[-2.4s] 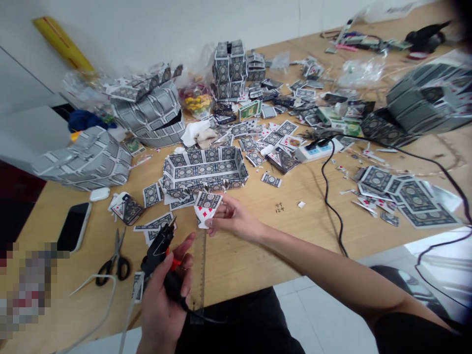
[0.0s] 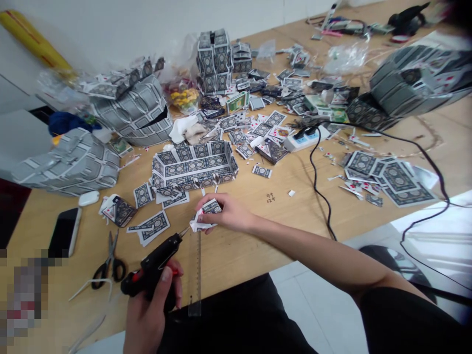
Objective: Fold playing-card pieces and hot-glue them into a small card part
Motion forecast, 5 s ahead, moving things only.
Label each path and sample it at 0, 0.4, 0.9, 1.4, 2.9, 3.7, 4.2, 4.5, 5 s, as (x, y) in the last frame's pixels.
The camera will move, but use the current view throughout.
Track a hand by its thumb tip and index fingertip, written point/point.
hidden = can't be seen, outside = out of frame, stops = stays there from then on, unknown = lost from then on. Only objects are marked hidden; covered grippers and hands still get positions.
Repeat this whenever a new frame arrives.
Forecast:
black hot glue gun with red trigger: (153, 266) (161, 265) (159, 267) (154, 270) (162, 265) stops
folded red-diamond playing-card piece: (206, 213) (207, 215) (207, 216) (210, 220) (208, 230) stops
left hand: (173, 265)/(177, 269) (179, 261)/(184, 268) (177, 263)/(182, 269) (171, 265)/(178, 273) (178, 262)/(180, 278) (179, 262)/(180, 285) (181, 261)/(180, 286) (180, 262)/(179, 292) (180, 263)/(179, 290)

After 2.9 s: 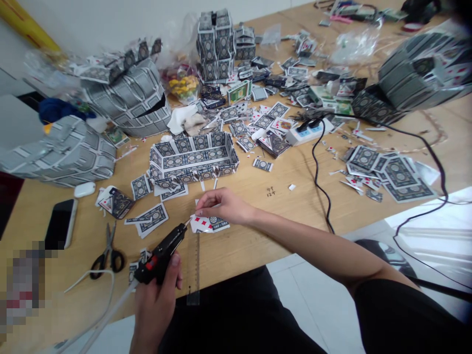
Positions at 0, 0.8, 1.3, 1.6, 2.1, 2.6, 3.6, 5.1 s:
black hot glue gun with red trigger: (161, 257) (163, 256) (163, 255) (163, 255) (163, 256) (170, 254) (150, 241) (162, 233)
folded red-diamond playing-card piece: (207, 222) (208, 222) (208, 223) (208, 222) (208, 222) (207, 219) (205, 218) (206, 235)
left hand: (176, 253)/(179, 269) (178, 254)/(179, 276) (179, 253)/(179, 277) (179, 254)/(178, 283) (179, 255)/(177, 281) (182, 253)/(179, 254) (176, 237)/(171, 240) (189, 232)/(180, 233)
right hand: (194, 218)/(197, 213) (194, 218)/(198, 212) (194, 216)/(198, 212) (194, 217)/(198, 212) (194, 215)/(198, 211) (194, 214)/(196, 212) (198, 212)/(193, 218) (191, 224)/(191, 223)

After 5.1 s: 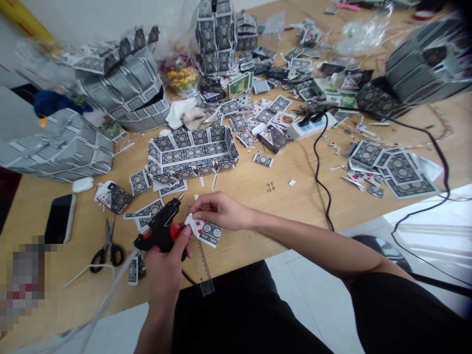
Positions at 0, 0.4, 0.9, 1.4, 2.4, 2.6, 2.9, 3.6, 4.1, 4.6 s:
black hot glue gun with red trigger: (160, 228) (159, 228) (158, 228) (160, 225) (157, 228) (157, 228) (158, 230) (154, 232) stops
folded red-diamond playing-card piece: (204, 230) (205, 232) (196, 246) (198, 248) (198, 248) (199, 247) (199, 246) (200, 240) stops
left hand: (187, 227)/(179, 229) (188, 225)/(179, 229) (185, 226)/(175, 225) (186, 224)/(178, 223) (185, 224)/(176, 224) (185, 225)/(175, 225) (184, 225)/(176, 227) (182, 223)/(176, 228) stops
right hand: (190, 220)/(189, 218) (189, 227)/(192, 220) (189, 233)/(197, 231) (190, 238)/(194, 230) (190, 236)/(193, 230) (190, 234)/(194, 233) (194, 230)/(194, 232) (195, 223)/(195, 224) (192, 206)/(201, 215) (198, 187)/(204, 189)

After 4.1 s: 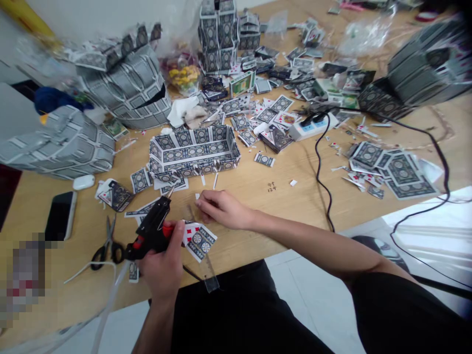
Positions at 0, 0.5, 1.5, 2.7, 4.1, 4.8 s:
black hot glue gun with red trigger: (153, 231) (153, 230) (160, 228) (168, 224) (195, 218) (211, 202)
folded red-diamond playing-card piece: (198, 240) (199, 240) (202, 236) (210, 245) (259, 215) (241, 184)
left hand: (179, 220)/(171, 225) (180, 221)/(172, 225) (183, 223)/(177, 225) (194, 226)/(186, 227) (204, 219)/(213, 231) (218, 221)/(212, 208)
right hand: (193, 204)/(202, 213) (200, 185)/(206, 188) (190, 226)/(195, 220) (198, 226)/(213, 234) (232, 201)/(233, 211) (219, 165)/(226, 180)

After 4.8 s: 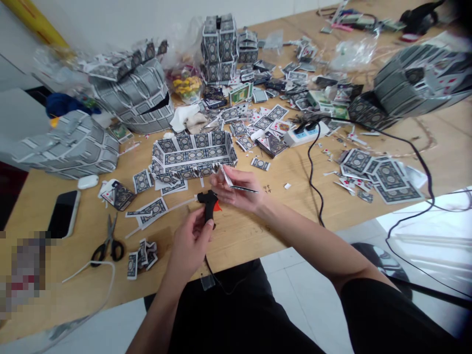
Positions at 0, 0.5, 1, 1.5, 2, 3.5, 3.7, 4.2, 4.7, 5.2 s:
folded red-diamond playing-card piece: (236, 184) (236, 195) (240, 224) (231, 266) (218, 275) (205, 301) (200, 300) (195, 278) (175, 286) (189, 296)
left hand: (215, 220)/(210, 208) (211, 223)/(210, 207) (217, 232)/(217, 222) (175, 245)/(182, 245) (123, 277)/(137, 283) (183, 273)/(190, 276) (181, 266)/(185, 269) (140, 325)/(142, 338) (150, 332)/(149, 349) (162, 305)/(163, 289)
right hand: (217, 167)/(223, 180) (214, 173)/(223, 190) (220, 199)/(223, 213) (214, 233)/(225, 242) (200, 259)/(206, 250) (186, 302)/(200, 270) (184, 303)/(194, 275) (187, 280)/(196, 266) (183, 289)/(177, 292) (178, 296)/(182, 283)

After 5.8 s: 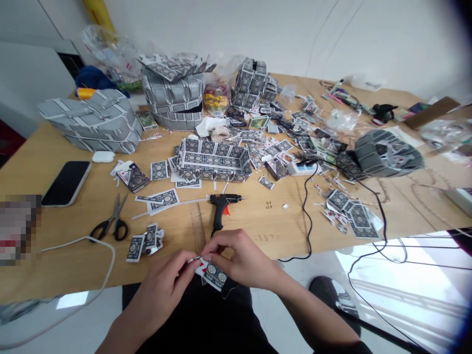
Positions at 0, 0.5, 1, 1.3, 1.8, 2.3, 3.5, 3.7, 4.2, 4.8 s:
folded red-diamond playing-card piece: (212, 273) (208, 274) (209, 273) (210, 271) (210, 269) (198, 250) (201, 247) (202, 244) (185, 237) (174, 224)
left hand: (197, 262)/(198, 267) (192, 266)/(197, 270) (195, 263)/(199, 267) (195, 263)/(201, 265) (196, 260)/(200, 264) (183, 253)/(183, 267) (186, 260)/(189, 267) (188, 258)/(184, 272) (183, 257)/(181, 240) (182, 261)/(187, 246)
right hand: (206, 259)/(202, 261) (207, 258)/(199, 262) (209, 257)/(199, 261) (211, 256)/(202, 260) (208, 255)/(202, 258) (197, 260)/(196, 243) (197, 252)/(192, 247) (200, 248)/(196, 248) (188, 248)/(188, 237) (180, 225)/(183, 217)

